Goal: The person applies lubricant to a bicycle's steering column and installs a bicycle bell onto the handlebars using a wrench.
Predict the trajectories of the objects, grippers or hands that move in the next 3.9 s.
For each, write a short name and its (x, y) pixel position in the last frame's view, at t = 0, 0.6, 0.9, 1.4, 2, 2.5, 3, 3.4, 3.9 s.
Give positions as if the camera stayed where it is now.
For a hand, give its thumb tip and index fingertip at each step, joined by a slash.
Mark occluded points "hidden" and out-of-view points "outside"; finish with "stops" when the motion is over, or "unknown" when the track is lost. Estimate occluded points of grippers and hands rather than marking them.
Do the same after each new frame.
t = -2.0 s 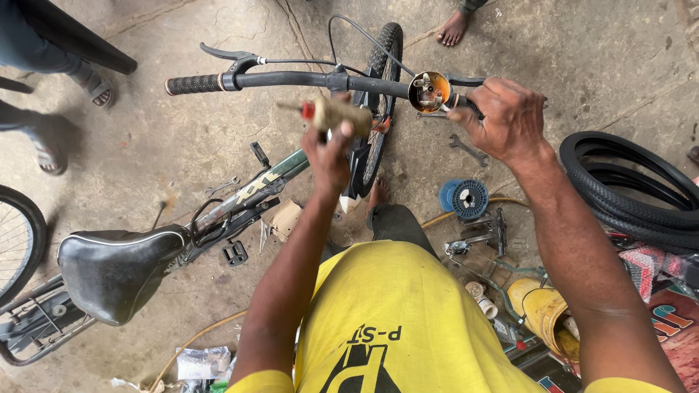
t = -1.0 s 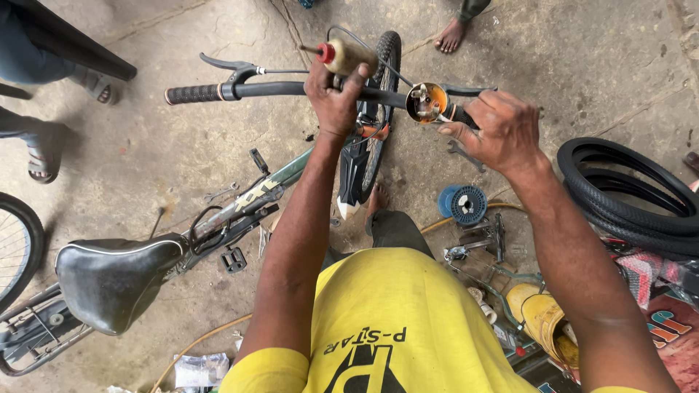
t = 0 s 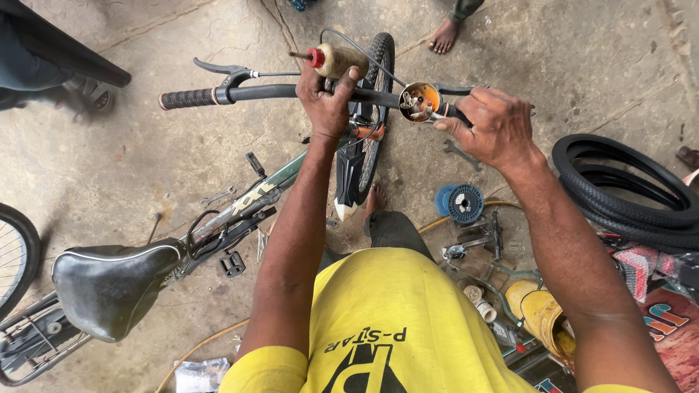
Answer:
oil bottle with red cap: (340, 61) (356, 112) (410, 179) (502, 148) (480, 138) (475, 138) (461, 140) (464, 139) (446, 134)
chrome bell cap: hidden hidden (388, 191) (390, 188) (367, 191) (367, 187) (361, 187) (357, 187) (351, 185)
left hand: (354, 70)/(342, 63) (364, 124)/(363, 114) (419, 195)/(414, 180) (409, 180)/(410, 183) (386, 181)/(388, 182) (385, 178)/(387, 179) (380, 179)/(381, 180) (376, 179)/(378, 181) (368, 176)/(371, 178)
right hand: (436, 129)/(462, 114) (422, 160)/(427, 136) (401, 209)/(416, 163) (495, 165)/(516, 139) (472, 156)/(493, 129) (466, 155)/(489, 128) (452, 155)/(474, 127) (452, 154)/(475, 128) (434, 149)/(459, 122)

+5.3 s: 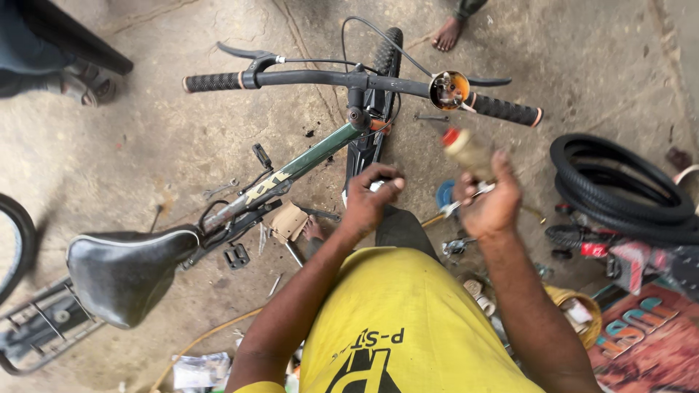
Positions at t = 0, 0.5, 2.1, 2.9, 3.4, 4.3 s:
oil bottle with red cap: (470, 154) (449, 218) hidden hidden hidden hidden
chrome bell cap: (379, 187) hidden (474, 264) (456, 211) (393, 214) (414, 165)
small silver wrench: (472, 198) hidden (489, 273) (559, 132) (546, 90) hidden
left hand: (401, 184)/(400, 179) (449, 205)/(446, 200) (483, 264)/(482, 262) (450, 185)/(463, 193) (383, 192)/(396, 194) (428, 135)/(425, 134)
right hand: (501, 156)/(480, 157) (438, 229)/(436, 214) (444, 282)/(435, 274) (488, 180)/(497, 159) (462, 131)/(489, 112) (481, 97)/(489, 102)

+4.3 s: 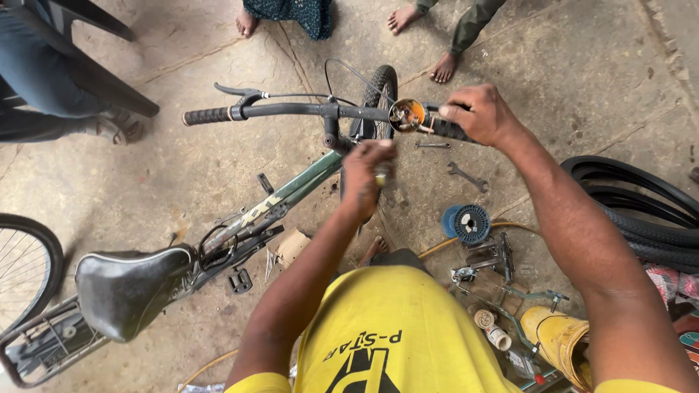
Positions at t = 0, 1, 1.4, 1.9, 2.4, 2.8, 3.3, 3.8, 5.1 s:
green bicycle: (273, 204) (264, 219) (268, 217) (285, 202) (322, 184) (338, 179) (324, 182) (298, 190) (279, 221)
chrome bell cap: (381, 175) hidden hidden hidden hidden (390, 316) (396, 344) (353, 369) (448, 248)
left hand: (390, 145)/(390, 146) (412, 157)/(385, 169) (410, 153)/(387, 161) (392, 181)/(369, 180) (392, 271)/(379, 270) (369, 309)/(365, 293) (372, 345)/(370, 326) (330, 368)/(330, 351) (465, 245)/(425, 242)
right hand: (441, 110)/(452, 115) (436, 133)/(432, 137) (426, 147)/(426, 141) (418, 148)/(417, 143) (414, 142)/(415, 143) (414, 143)/(415, 143) (411, 155)/(406, 131) (417, 162)/(420, 134) (396, 161)/(401, 178)

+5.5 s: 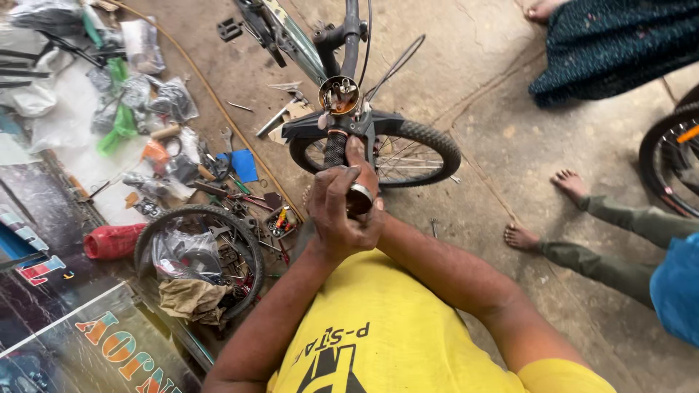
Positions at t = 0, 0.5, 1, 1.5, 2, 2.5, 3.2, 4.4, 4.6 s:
green bicycle: (300, 49) (239, 47) (153, 20) outside outside outside outside outside outside
chrome bell cap: (357, 199) (261, 160) (162, 124) (60, 95) (95, 68) (105, 74) (84, 70) stops
left hand: (375, 198)/(353, 167) (277, 157)/(247, 131) (183, 123)/(140, 96) (74, 90)/(47, 68) (103, 56)/(78, 49) (121, 66)/(88, 52) (103, 64)/(68, 48) (100, 66)/(65, 53) (97, 65)/(58, 51)
right hand: (350, 150)/(344, 153) (328, 58)/(330, 57) (240, 7)/(236, 9) (188, 10)/(181, 4) (148, 39)/(127, 30) outside outside outside outside

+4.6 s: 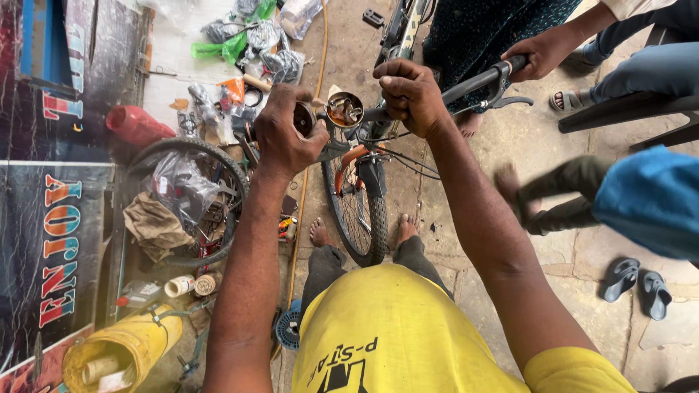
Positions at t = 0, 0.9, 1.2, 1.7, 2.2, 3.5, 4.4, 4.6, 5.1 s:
small silver wrench: hidden hidden hidden hidden hidden (424, 141) (407, 131) stops
right hand: (384, 80)/(379, 76) (383, 81)/(377, 77) (383, 80)/(378, 77) (381, 81)/(377, 78) (381, 80)/(376, 77) (372, 92)/(366, 82) (378, 87)/(372, 83) stops

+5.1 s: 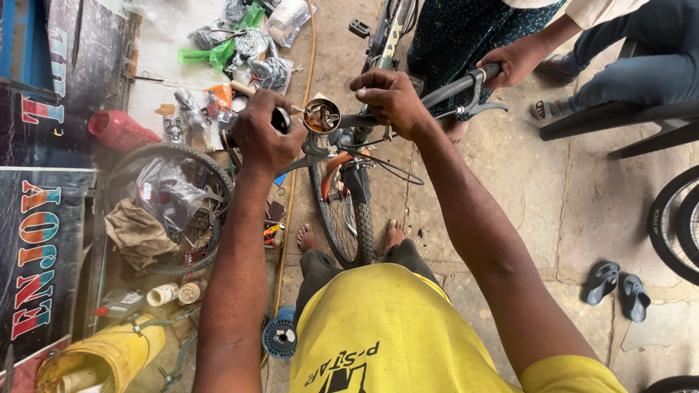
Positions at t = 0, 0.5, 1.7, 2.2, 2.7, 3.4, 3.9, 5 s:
green bicycle: (382, 55) (380, 55) (365, 62) (368, 63) (378, 74) (379, 77) (379, 74) (382, 70)
chrome bell cap: (281, 119) (284, 118) (287, 120) (291, 123) (287, 124) (281, 122) (283, 123) (255, 101)
small silver wrench: (388, 133) (389, 130) hidden hidden hidden (443, 255) (437, 250) (441, 257)
left hand: (293, 118)/(286, 108) (296, 122)/(288, 109) (300, 125)/(292, 108) (300, 119)/(293, 108) (297, 124)/(289, 115) (294, 125)/(287, 117) (293, 122)/(285, 115) (253, 81)/(252, 78)
right hand: (359, 93)/(353, 87) (359, 91)/(353, 86) (332, 117)/(334, 109) (330, 113)/(337, 106) (377, 106)/(374, 99) (433, 216)/(430, 216) (436, 226)/(426, 216) (429, 219)/(423, 219)

